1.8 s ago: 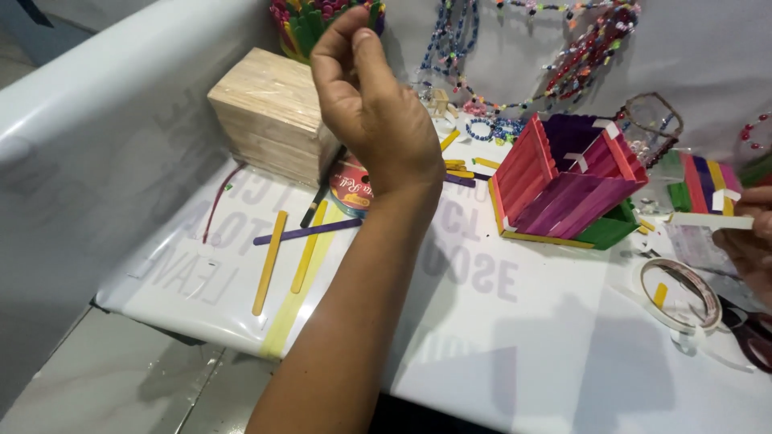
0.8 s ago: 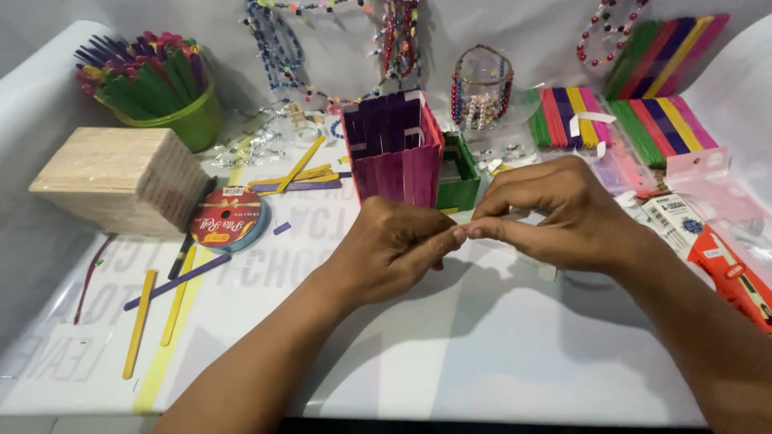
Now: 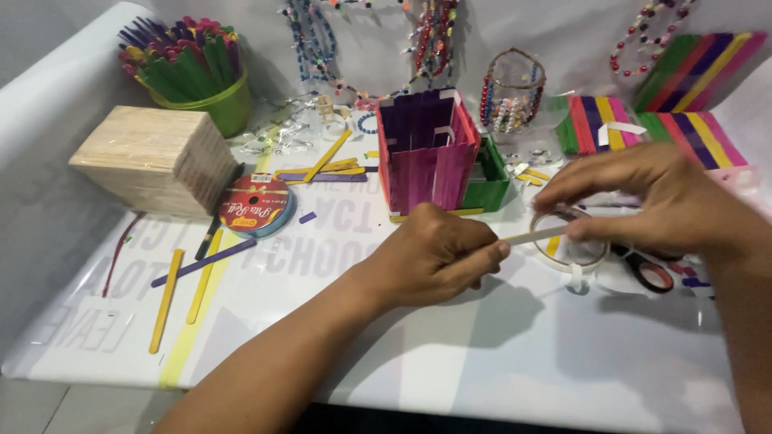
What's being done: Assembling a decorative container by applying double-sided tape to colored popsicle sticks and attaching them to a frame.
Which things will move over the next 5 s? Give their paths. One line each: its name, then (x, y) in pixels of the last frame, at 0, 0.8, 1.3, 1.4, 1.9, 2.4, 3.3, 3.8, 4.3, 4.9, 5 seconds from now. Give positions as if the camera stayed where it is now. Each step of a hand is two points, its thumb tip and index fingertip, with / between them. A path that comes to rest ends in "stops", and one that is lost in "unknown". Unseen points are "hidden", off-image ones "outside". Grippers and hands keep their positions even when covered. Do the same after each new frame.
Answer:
yellow popsicle stick: (531, 237) (488, 220) (511, 232) (513, 233) (510, 216) (513, 209) (515, 223) (513, 223) (503, 228) (516, 225) (518, 227)
white tape backing strip: (531, 237) (488, 220) (517, 232) (519, 233) hidden hidden (517, 222) (515, 222) (503, 228) stops
left hand: (506, 248)/(485, 270) (496, 204)/(502, 211) (514, 233)/(507, 242) (516, 235)/(508, 244) (511, 222)/(493, 228) (510, 216)/(503, 216) (512, 224)/(509, 238) (516, 232)/(506, 238) (503, 209)/(499, 209) (521, 234)/(516, 222) (522, 236)/(516, 223)
right hand: (562, 232)/(542, 203) (532, 198)/(527, 192) (530, 226)/(523, 227) (528, 230)/(522, 228) (516, 213)/(522, 214) (523, 205)/(518, 207) (523, 228)/(516, 210) (515, 227)/(516, 221) (522, 257)/(518, 259) (525, 215)/(525, 217) (528, 218)/(528, 220)

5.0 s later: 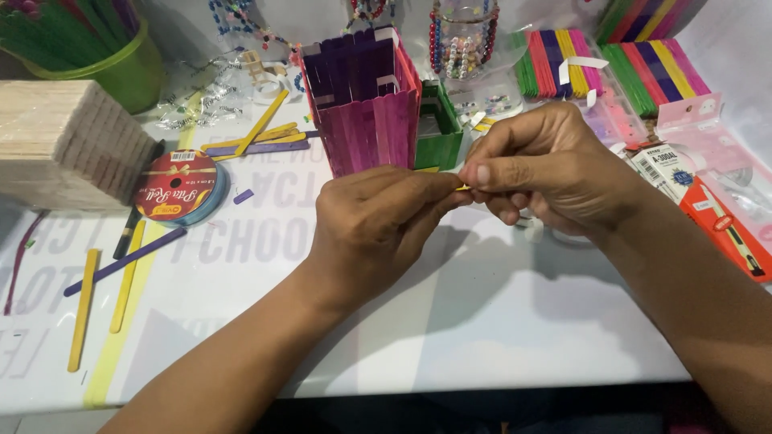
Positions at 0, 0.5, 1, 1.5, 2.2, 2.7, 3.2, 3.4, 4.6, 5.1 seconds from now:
yellow popsicle stick: (462, 188) (453, 192) (460, 190) (466, 191) (465, 196) (455, 171) (461, 178) (460, 200) (458, 181) (453, 181)
white tape backing strip: (449, 192) (453, 192) (460, 190) (463, 192) (467, 195) (455, 171) (461, 178) (460, 200) hidden (454, 177)
left hand: (466, 199)/(457, 184) (462, 202)/(453, 188) (466, 207)/(464, 194) (456, 195)/(461, 196) (462, 201)/(464, 211) (461, 185)/(477, 184) (465, 195)/(480, 179) (469, 214)/(481, 181) (462, 199)/(462, 192) (459, 193)/(466, 187)
right hand: (473, 177)/(474, 178) (452, 167)/(466, 172) (471, 185)/(462, 173) (480, 171)/(494, 188) (476, 183)/(477, 190) (468, 176)/(475, 169) (474, 165)/(476, 160) (473, 164)/(477, 157) (454, 179)/(457, 174) (478, 161)/(461, 164)

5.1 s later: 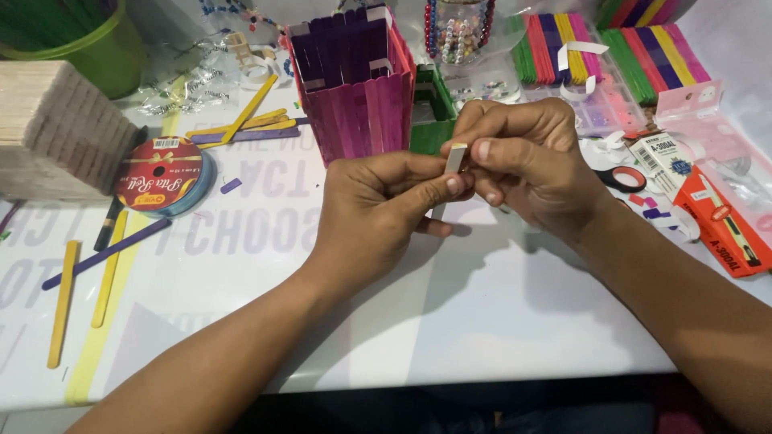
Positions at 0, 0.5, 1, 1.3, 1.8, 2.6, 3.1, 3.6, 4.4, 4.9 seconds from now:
yellow popsicle stick: (450, 171) (460, 175) (453, 186) (467, 202) (475, 210) (475, 207) (467, 196) (459, 176) (449, 167) (462, 178)
white tape backing strip: (451, 166) (460, 175) (467, 188) (471, 196) (478, 209) (477, 207) (468, 195) (459, 176) (453, 163) (454, 162)
left hand: (456, 183)/(463, 177) (463, 189)/(471, 185) (457, 193)/(462, 194) (468, 207)/(446, 232) (475, 215)/(468, 236) (472, 212)/(468, 230) (466, 200)/(461, 220) (459, 189)/(476, 185) (435, 169)/(439, 146) (435, 172)/(454, 150)
right hand: (476, 150)/(458, 153) (464, 177)/(461, 169) (468, 170)/(475, 172) (476, 191)/(492, 202) (485, 200)/(485, 210) (483, 197)/(488, 209) (472, 189)/(474, 193) (470, 171)/(463, 156) (460, 181)/(460, 164) (469, 187)/(470, 184)

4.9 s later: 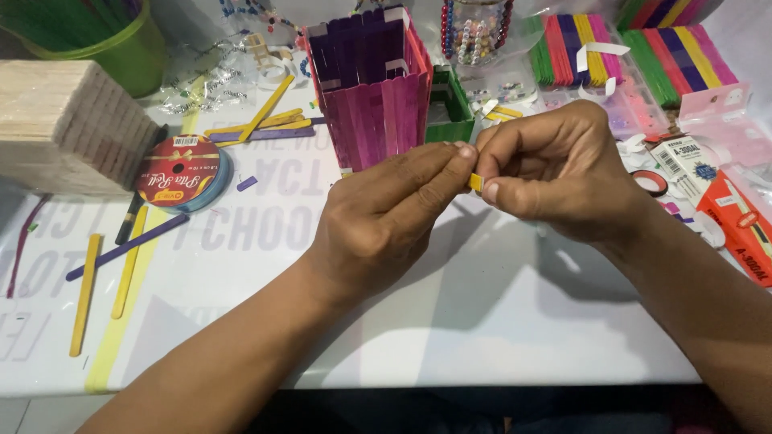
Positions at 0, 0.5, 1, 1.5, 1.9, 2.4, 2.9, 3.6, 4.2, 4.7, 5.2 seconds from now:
yellow popsicle stick: (474, 182) (468, 177) (461, 164) (466, 170) (440, 161) (451, 168) (461, 204) (324, 55) (355, 89) (408, 117) (431, 101)
white tape backing strip: (465, 166) (466, 165) (468, 164) (463, 166) (459, 168) (454, 170) (464, 211) (476, 266) (469, 275) stops
left hand: (447, 175)/(466, 155) (447, 169)/(463, 153) (445, 169)/(453, 146) (437, 168)/(459, 149) (447, 171)/(461, 147) (448, 169)/(453, 148) (454, 184)/(469, 178) (258, 23)/outside (296, 42)/(325, 16) (359, 73)/(378, 57) (283, 30)/(291, 9)
right hand: (481, 191)/(482, 188) (483, 186)/(481, 188) (478, 171)/(470, 174) (475, 167)/(477, 178) (473, 169)/(478, 181) (467, 164)/(471, 175) (450, 174)/(464, 170) (467, 267)/(473, 260) (432, 255)/(433, 200) (450, 169)/(471, 169) (492, 125)/(508, 134)

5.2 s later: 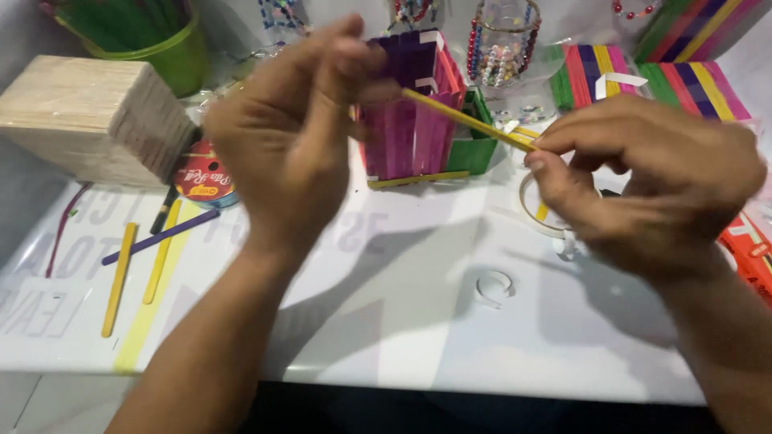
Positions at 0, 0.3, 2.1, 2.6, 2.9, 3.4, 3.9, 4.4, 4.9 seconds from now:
yellow popsicle stick: (468, 121) (462, 124) (458, 104) (422, 107) stops
left hand: (354, 53)/(358, 33) (325, 114)/(342, 8) unknown
right hand: (524, 146)/(539, 155) (515, 118)/(516, 117) (498, 99)/(506, 95) (477, 92)/(486, 95) (480, 98)/(486, 105) (468, 97)/(500, 121) (452, 117)/(472, 107) (464, 117)/(459, 96) (464, 106)/(462, 113)

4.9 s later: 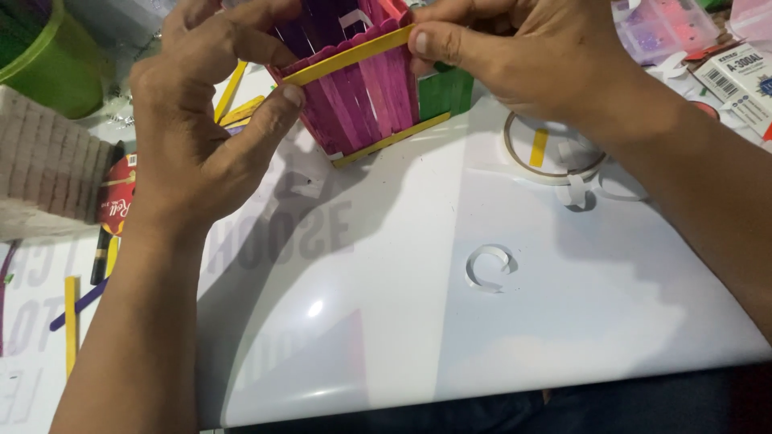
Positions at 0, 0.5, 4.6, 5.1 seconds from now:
yellow popsicle stick: (347, 57) (347, 57) (331, 53) (332, 67)
left hand: (297, 86)/(289, 72) (293, 86)/(290, 76) (332, 53)/(304, 61) (338, 64)/(314, 61)
right hand: (412, 38)/(412, 48) (410, 26)/(417, 51) (367, 43)/(365, 46) (418, 78)/(424, 51)

